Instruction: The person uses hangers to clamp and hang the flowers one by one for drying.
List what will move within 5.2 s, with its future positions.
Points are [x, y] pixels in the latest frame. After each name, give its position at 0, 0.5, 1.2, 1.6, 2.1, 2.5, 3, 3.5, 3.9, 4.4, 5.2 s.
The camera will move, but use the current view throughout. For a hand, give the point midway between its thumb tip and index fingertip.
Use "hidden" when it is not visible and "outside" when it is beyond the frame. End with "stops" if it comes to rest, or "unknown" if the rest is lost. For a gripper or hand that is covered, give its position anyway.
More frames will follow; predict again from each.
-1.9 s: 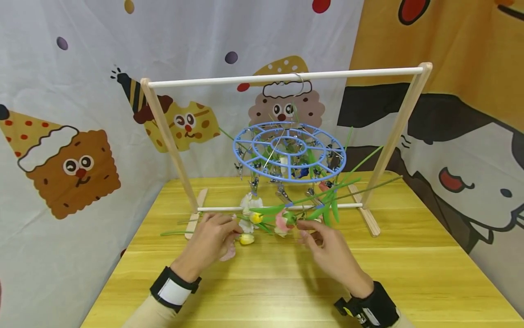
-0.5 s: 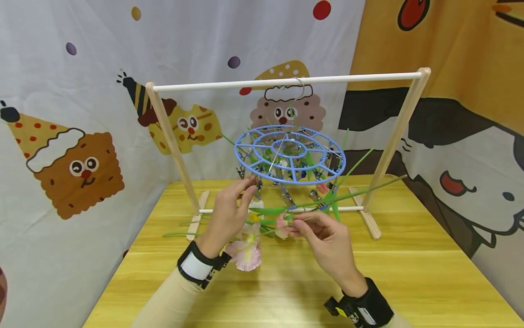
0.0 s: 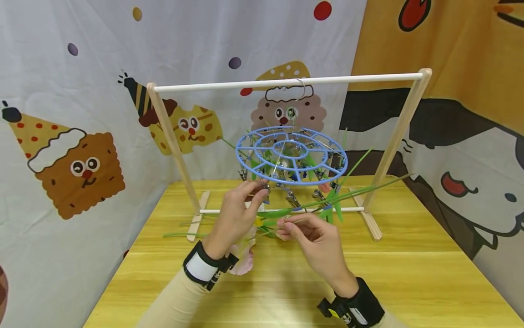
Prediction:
pink iris flower: [245, 256] [247, 246] [288, 212] [287, 209] [288, 207] [287, 207] [276, 231] [278, 224] [289, 226] stops
yellow tulip: [196, 235] [196, 235] [196, 235] [196, 235] [196, 235] [196, 235] [196, 235] [196, 235] [196, 235] [233, 237] [245, 239]
left hand: [272, 188] [282, 196] [282, 196] [280, 196] [279, 196] [281, 196] [293, 198] [268, 205] [238, 217] [226, 239] [238, 240]
right hand: [289, 227] [288, 218] [299, 212] [302, 210] [308, 205] [311, 203] [314, 203] [327, 198] [337, 195] [346, 201] [317, 239]

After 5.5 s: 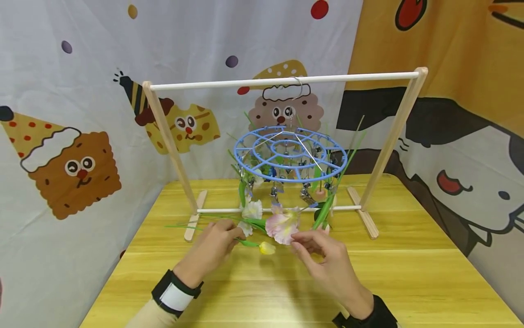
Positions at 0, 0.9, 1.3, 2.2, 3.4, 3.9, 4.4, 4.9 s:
yellow tulip: [250, 243] [279, 250] [284, 245] [280, 234] [292, 218] [284, 217] [281, 214] [280, 213]
left hand: [243, 242] [270, 244] [279, 244] [278, 226] [286, 232] [274, 203] [281, 192] [280, 197]
right hand: [297, 245] [294, 237] [288, 251] [288, 246] [311, 210] [313, 206] [311, 204] [315, 202]

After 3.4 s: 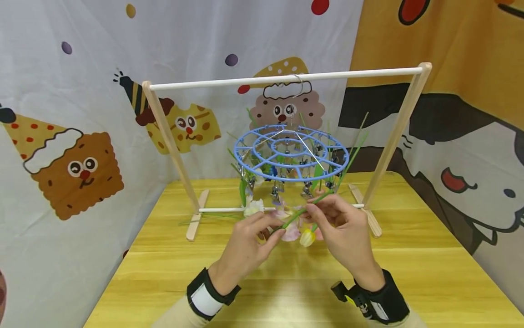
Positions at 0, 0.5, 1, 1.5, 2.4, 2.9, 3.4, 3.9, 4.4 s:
yellow tulip: [292, 219] [283, 218] [281, 215] [280, 213] [292, 206] [294, 204] [295, 206] [301, 201] [270, 210]
left hand: [287, 232] [275, 202] [281, 192] [281, 196] [283, 198] [286, 196] [291, 198] [288, 198] [254, 212]
right hand: [312, 209] [314, 206] [312, 203] [316, 202] [321, 199] [323, 196] [322, 197] [321, 198] [319, 214]

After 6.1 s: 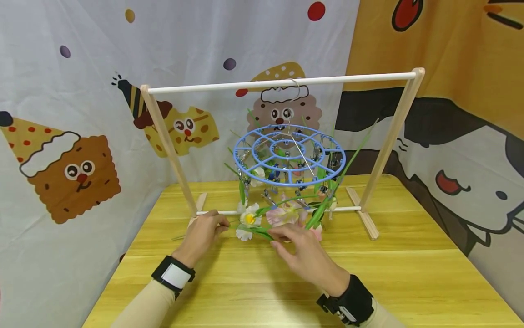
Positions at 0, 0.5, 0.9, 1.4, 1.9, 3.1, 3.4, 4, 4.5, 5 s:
cream tulip: [259, 231] [268, 239] [265, 240] [260, 234] [260, 227] [286, 243] [283, 243] [270, 229] [273, 222] [270, 220]
left hand: [230, 229] [241, 234] [250, 234] [255, 232] [239, 201] [261, 186] [267, 188] [274, 192] [277, 199] [272, 202]
right hand: [272, 240] [267, 240] [260, 241] [263, 240] [270, 237] [288, 234] [289, 230] [289, 217] [292, 212] [293, 206]

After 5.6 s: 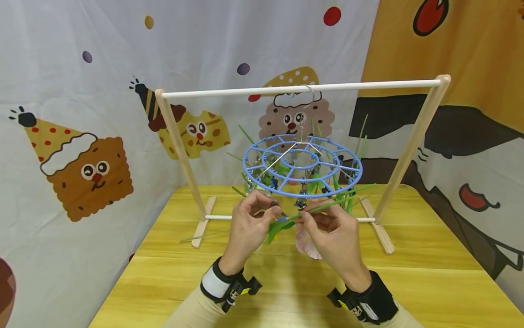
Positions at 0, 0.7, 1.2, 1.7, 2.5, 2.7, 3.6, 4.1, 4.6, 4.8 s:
cream tulip: [280, 225] [281, 223] [290, 221] [276, 226] [251, 205] stops
white iris flower: [257, 238] [257, 238] [257, 238] [257, 238] [257, 238] [257, 238] [252, 232] [250, 242] [248, 257] [247, 263]
left hand: [282, 208] [285, 208] [292, 207] [280, 206] [239, 211] [228, 216] [222, 235] [223, 239] [224, 239] [227, 239]
right hand: [307, 215] [307, 215] [309, 213] [308, 217] [294, 231] [289, 234] [263, 244] [249, 245] [241, 241] [238, 241]

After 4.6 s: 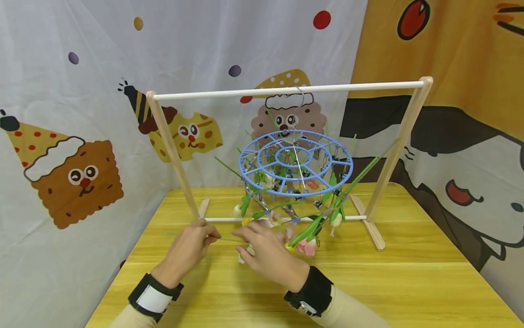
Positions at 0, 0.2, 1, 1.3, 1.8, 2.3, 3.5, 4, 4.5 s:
white iris flower: [245, 256] [245, 262] [259, 275] [261, 275] [253, 271] [240, 261] [256, 258] [259, 259] [261, 260]
left hand: [218, 241] [222, 241] [229, 235] [215, 212] [210, 183] [237, 173] [264, 191] [257, 188] [237, 172]
right hand: [236, 243] [233, 242] [239, 244] [243, 241] [248, 238] [248, 237] [273, 238] [277, 239] [283, 240]

